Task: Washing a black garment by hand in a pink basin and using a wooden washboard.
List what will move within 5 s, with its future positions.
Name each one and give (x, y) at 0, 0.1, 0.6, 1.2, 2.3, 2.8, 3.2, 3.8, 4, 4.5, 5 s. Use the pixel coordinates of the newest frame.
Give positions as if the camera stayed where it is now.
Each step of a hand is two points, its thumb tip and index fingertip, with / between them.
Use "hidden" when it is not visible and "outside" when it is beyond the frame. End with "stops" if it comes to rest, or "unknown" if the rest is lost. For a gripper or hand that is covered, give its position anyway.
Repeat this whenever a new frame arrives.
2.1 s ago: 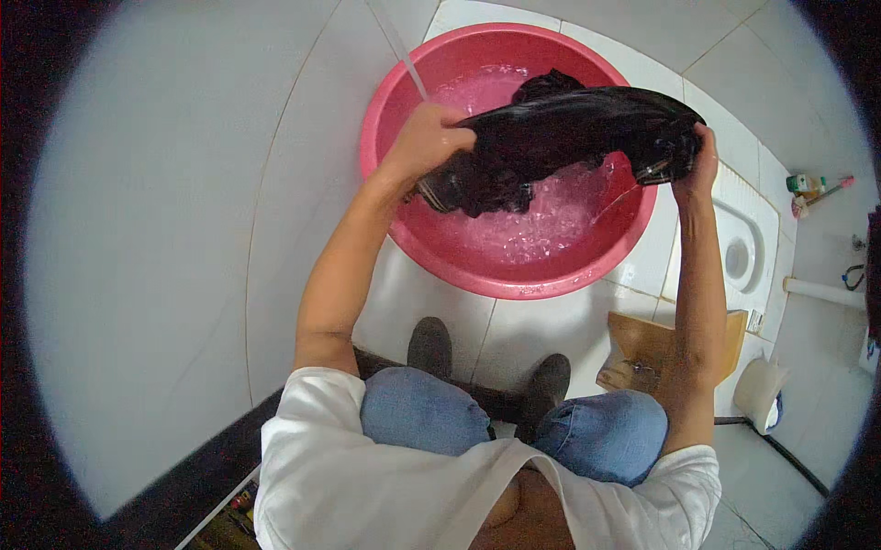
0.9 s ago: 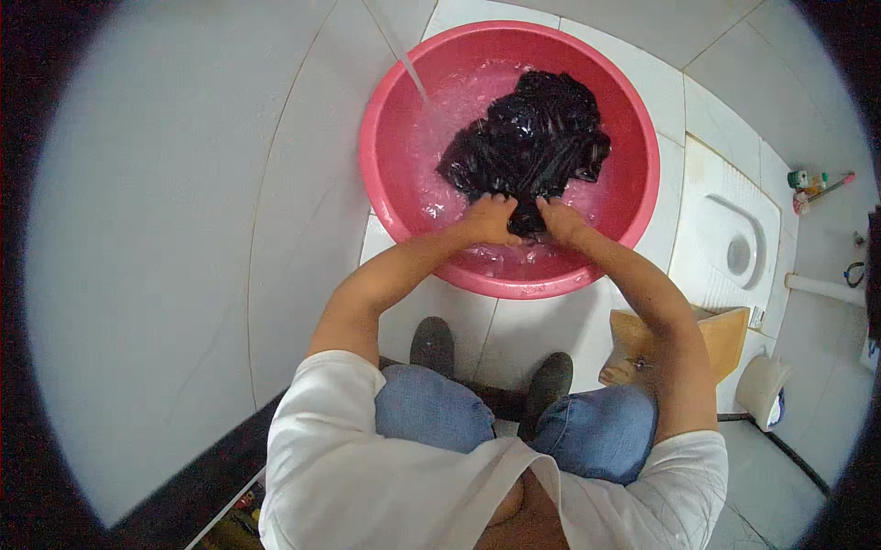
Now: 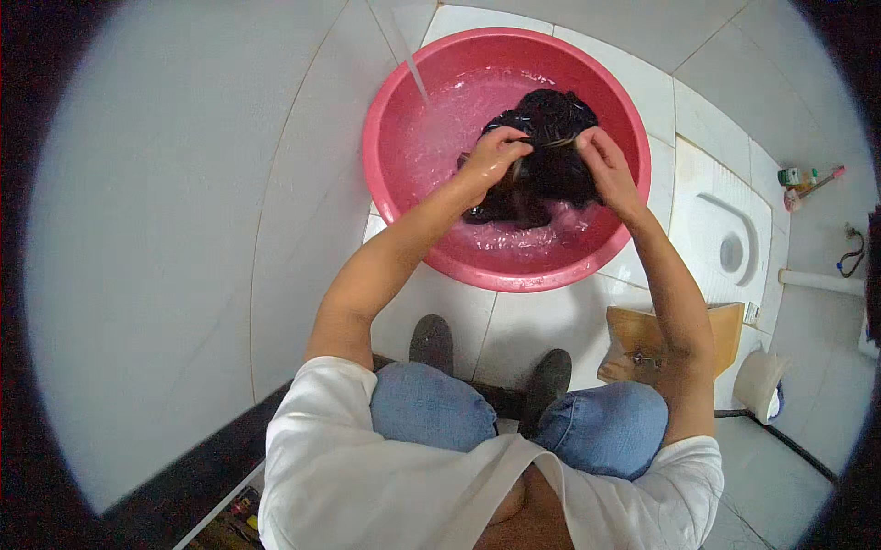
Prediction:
left hand: (531, 151)/(527, 145) (518, 150)/(519, 144) (492, 213)/(478, 193) (485, 230)/(484, 211) unknown
right hand: (576, 146)/(576, 146) (557, 174)/(557, 159) (556, 210)/(535, 178) (562, 225)/(546, 195) unknown

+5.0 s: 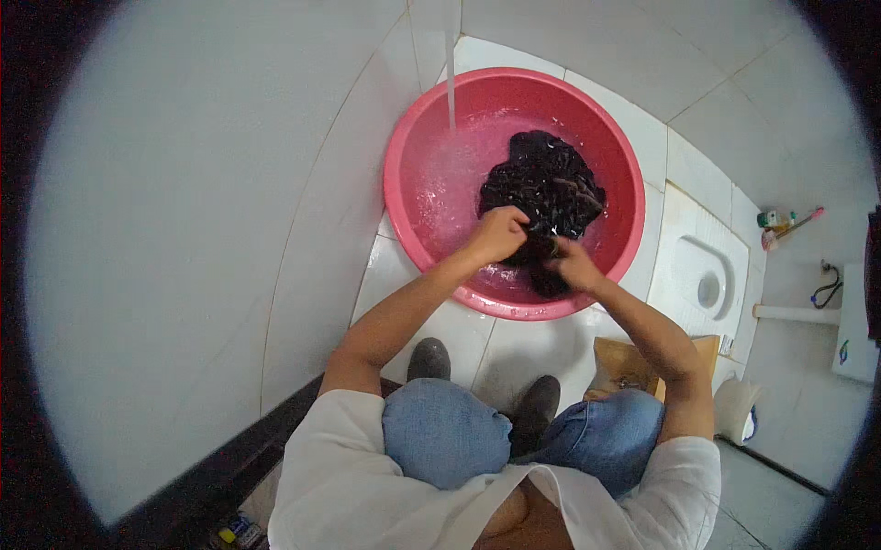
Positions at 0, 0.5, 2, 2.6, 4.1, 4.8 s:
black garment: (542, 199) (665, 89) (516, 224) (518, 219) (520, 204) (526, 209)
left hand: (523, 236)/(527, 220) (600, 195)/(569, 83) (503, 246)/(507, 192) (515, 223)/(496, 209) (515, 216)/(496, 190) (508, 195)/(495, 197)

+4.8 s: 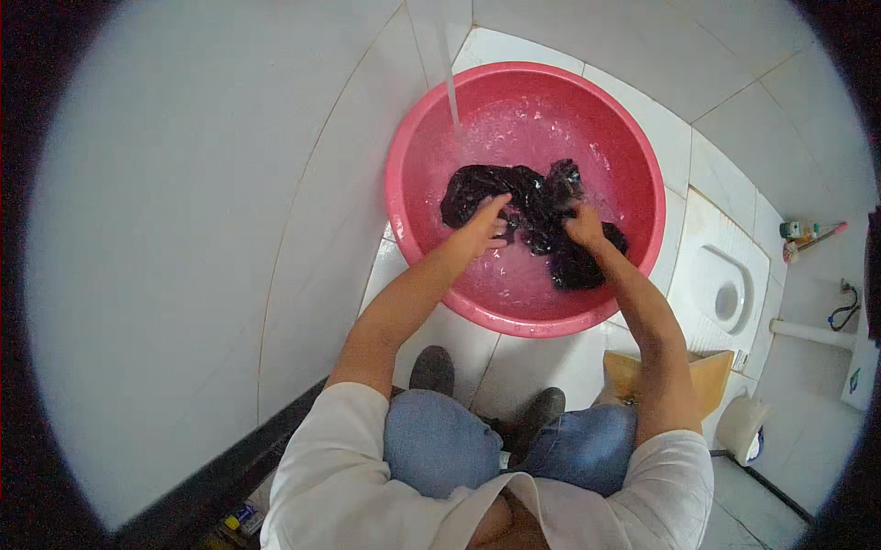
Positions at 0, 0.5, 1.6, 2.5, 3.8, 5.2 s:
black garment: (534, 213) (506, 224) (529, 222) (519, 240) (523, 232) (542, 231)
left hand: (514, 200)/(502, 200) (507, 210)/(526, 219) (515, 233)/(522, 247) (497, 181)/(525, 197) (489, 243)/(458, 221) (506, 245)/(481, 229)
right hand: (564, 223)/(560, 206) (491, 295)/(489, 265) (521, 243)/(531, 197) (536, 270)/(515, 248) (538, 257)/(536, 237) unknown

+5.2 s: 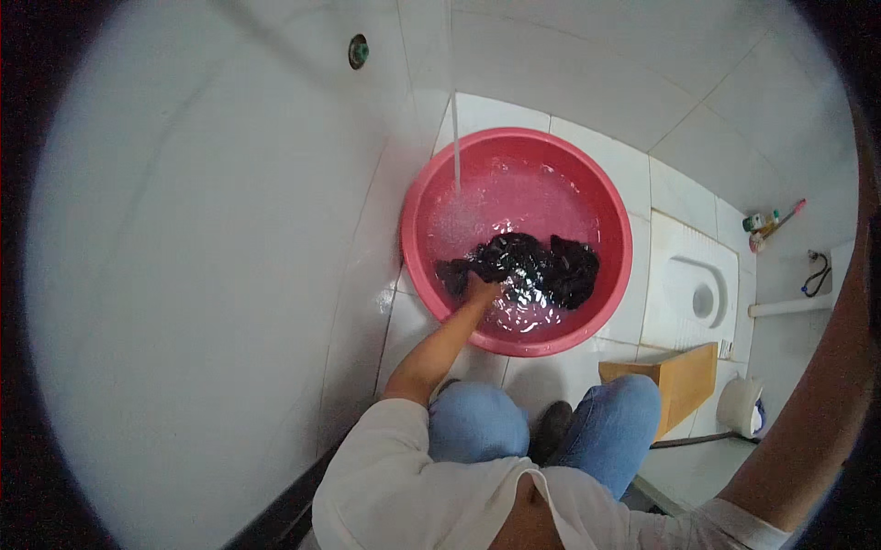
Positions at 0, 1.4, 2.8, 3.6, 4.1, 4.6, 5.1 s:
black garment: (526, 268) (511, 278) (487, 271) (621, 261) (645, 324) (632, 331) (626, 327)
wooden washboard: (668, 385) (658, 388) (620, 335) stops
left hand: (497, 285)/(473, 274) (484, 294)/(486, 275) (451, 305)/(455, 283) (640, 283)/(648, 260) (640, 331)/(648, 304) (632, 356)/(639, 322) (629, 352)/(625, 334)
right hand: outside (661, 333)/(664, 338) (572, 374)/(582, 370) (563, 282)/(582, 239) (655, 333)/(670, 315) (639, 340)/(639, 329) (628, 351)/(633, 330)

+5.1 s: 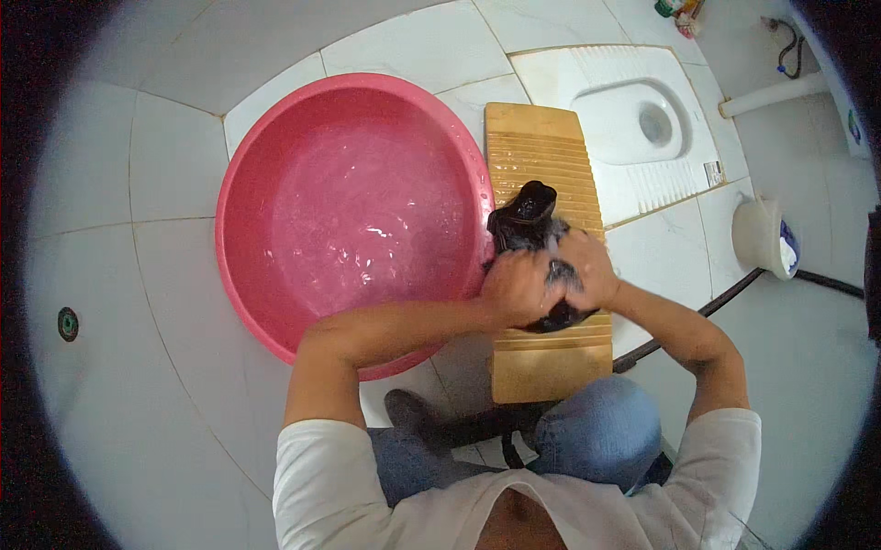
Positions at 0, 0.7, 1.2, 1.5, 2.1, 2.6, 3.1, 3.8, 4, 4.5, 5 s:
black garment: (540, 252) (555, 279) (560, 294) (564, 266) (498, 249) (318, 255) (345, 251) (340, 251) (310, 243) (354, 252) (347, 231)
left hand: (557, 287)/(545, 259) (557, 304)/(551, 249) (555, 332)/(548, 294) (564, 269)/(556, 244) (473, 189)/(479, 190) (255, 257)/(261, 252) (357, 295)/(327, 246) (332, 257)/(328, 237) (283, 249)/(280, 234) (354, 278)/(334, 232) (323, 273)/(331, 236)
right hand: (556, 285)/(552, 251) (576, 310)/(582, 264) (569, 341)/(570, 303) (576, 270)/(566, 238) (545, 257)/(531, 201) (408, 202)/(391, 192) (391, 252)/(360, 228) (338, 96)/(343, 104) (285, 141)/(289, 101) (439, 298)/(411, 289) (418, 124)/(392, 110)

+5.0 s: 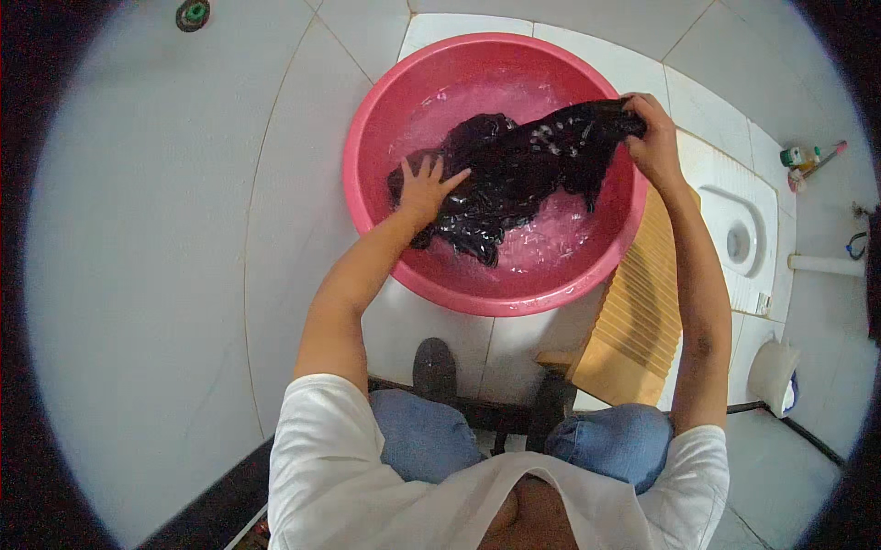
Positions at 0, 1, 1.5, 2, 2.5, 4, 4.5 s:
black garment: (507, 172) (497, 186) (498, 194) (556, 163) (730, 271) (659, 276) (658, 292)
left hand: (436, 198)/(470, 171) (445, 219)/(465, 169) (451, 228)/(467, 181) (524, 225)/(502, 139) (721, 189)/(735, 173) (622, 363)/(646, 328) (623, 361)/(642, 328)
right hand: (632, 131)/(624, 109) (552, 174)/(538, 158) (540, 227)/(523, 212) (606, 148)/(602, 120) (719, 351)/(752, 322) (666, 211)/(678, 211) (648, 307)/(673, 289)

